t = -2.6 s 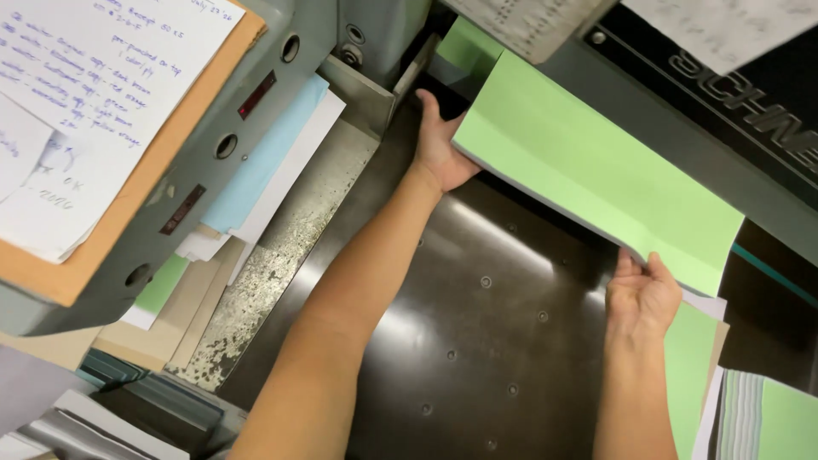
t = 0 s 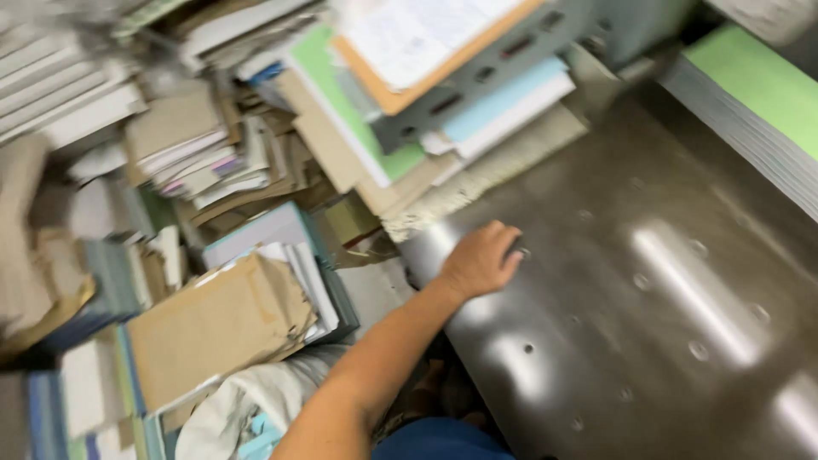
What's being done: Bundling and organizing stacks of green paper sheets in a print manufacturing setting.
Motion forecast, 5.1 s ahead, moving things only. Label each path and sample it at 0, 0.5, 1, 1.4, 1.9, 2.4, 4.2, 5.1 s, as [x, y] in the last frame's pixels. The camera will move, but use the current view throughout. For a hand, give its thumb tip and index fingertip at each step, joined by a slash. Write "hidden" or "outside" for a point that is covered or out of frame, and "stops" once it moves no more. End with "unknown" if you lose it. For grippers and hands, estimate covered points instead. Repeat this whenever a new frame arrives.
stack of green paper sheets: hidden hidden hidden outside outside hidden [649, 300] [544, 236]
left hand: [517, 256]/[515, 234] [519, 254]/[514, 231] [516, 236]/[515, 215] [524, 252]/[518, 220] [519, 246]/[514, 220] [524, 252]/[519, 220] [440, 352]/[438, 314] [487, 328]/[508, 281]

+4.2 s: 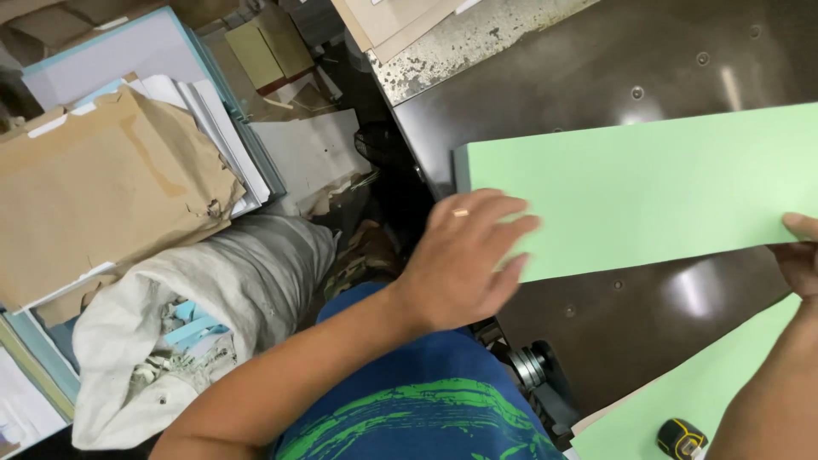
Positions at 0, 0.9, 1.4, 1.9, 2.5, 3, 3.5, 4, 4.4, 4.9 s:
stack of green paper sheets: [645, 192] [636, 121] [638, 150] [645, 155] [688, 173] [650, 177] [665, 241] [634, 266] [642, 246] [676, 245]
left hand: [522, 263]/[529, 219] [546, 228]/[571, 173] [561, 214]/[584, 155] [564, 220]/[587, 162] [587, 229]/[606, 162] [525, 134]/[523, 180] [658, 231]/[648, 186] [700, 163]/[689, 175] [573, 208]/[569, 206] [735, 102]/[711, 99]
right hand: [781, 222]/[778, 203] [545, 214]/[567, 155] [678, 145]/[722, 112] [704, 162]/[737, 115] outside [593, 326]/[551, 280] [630, 441]/[575, 371] [581, 438]/[545, 366] [592, 426]/[547, 343] [560, 420]/[540, 331]

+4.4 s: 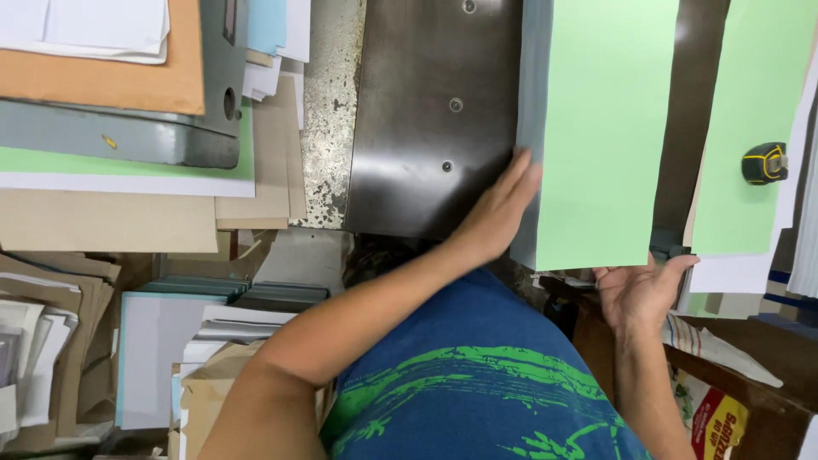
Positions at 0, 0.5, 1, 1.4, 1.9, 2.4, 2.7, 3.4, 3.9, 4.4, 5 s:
stack of green paper sheets: [601, 115] [624, 89] [598, 134] [571, 199] [570, 203] [553, 209] [576, 182] [577, 166] [581, 174] [571, 163] [607, 150]
left hand: [534, 170]/[523, 146] outside outside [320, 183]/[361, 187] [340, 141]/[375, 170] [424, 186]/[405, 182] [431, 193]/[403, 155] [393, 212]/[382, 162] [401, 213]/[389, 157] [405, 209]/[391, 175] [559, 50]/[540, 40]
right hand: [700, 259]/[609, 229] [675, 281]/[599, 243] [721, 283]/[635, 246] [767, 188]/[672, 193] [759, 128]/[654, 149] [664, 165]/[633, 161] [702, 171]/[699, 134] [695, 201]/[737, 160] [693, 207]/[736, 167] [681, 202]/[711, 169] [701, 239]/[683, 234]

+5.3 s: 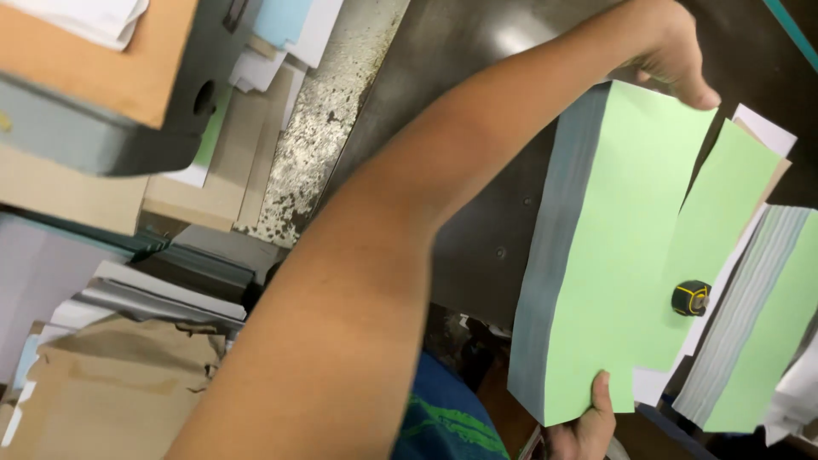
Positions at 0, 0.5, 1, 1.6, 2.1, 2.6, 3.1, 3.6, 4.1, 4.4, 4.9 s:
stack of green paper sheets: [613, 249] [611, 226] [614, 247] [526, 278] [547, 315] [572, 273] [687, 7] outside outside outside outside
left hand: [694, 118]/[671, 74] [525, 388]/[480, 292] [503, 357]/[482, 284] [389, 350]/[369, 294] [365, 304]/[357, 272] [415, 261]/[391, 233] outside outside outside outside outside
right hand: [607, 374]/[589, 358] [580, 363]/[548, 335] [570, 358]/[561, 337] [483, 401]/[460, 366] [644, 414]/[609, 356] [646, 337]/[660, 317] [746, 106]/[755, 98] outside outside outside outside

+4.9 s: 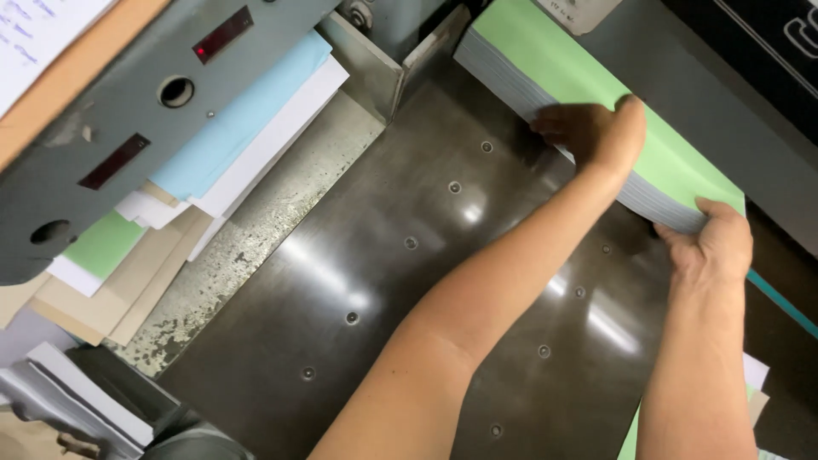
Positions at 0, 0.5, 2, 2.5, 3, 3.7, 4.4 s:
stack of green paper sheets: [601, 112] [606, 118] [643, 132] [609, 125] [632, 140] [626, 127] [604, 117]
left hand: [627, 97]/[542, 112] [614, 49]/[528, 88] [566, 41]/[562, 45] [575, 43]/[558, 66] unknown
right hand: [705, 201]/[712, 190] [729, 200]/[713, 197] [589, 30]/[588, 34] [696, 126]/[712, 145] [739, 239]/[739, 239] [683, 199]/[738, 199] [750, 209]/[693, 209]

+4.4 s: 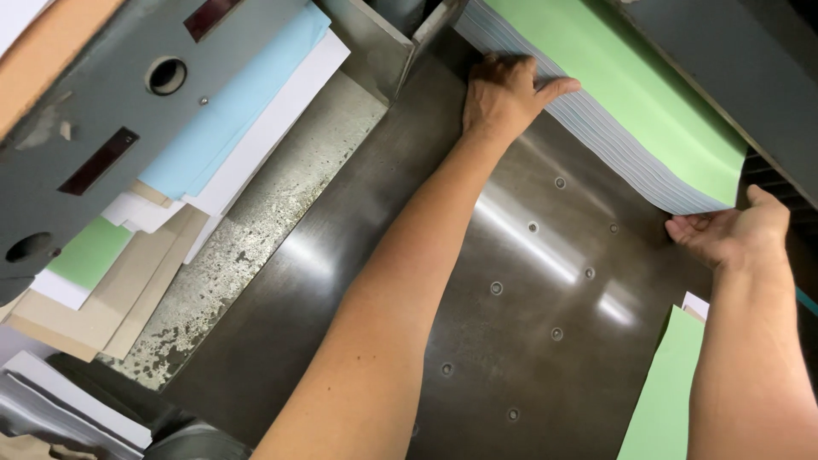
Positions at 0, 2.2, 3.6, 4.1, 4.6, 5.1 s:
stack of green paper sheets: [607, 96] [436, 434] [490, 399] [448, 358] [421, 415] outside
left hand: [579, 88]/[527, 89] outside [363, 402]/[382, 397] [341, 127]/[351, 138] [308, 198]/[333, 215] [129, 390]/[210, 368]

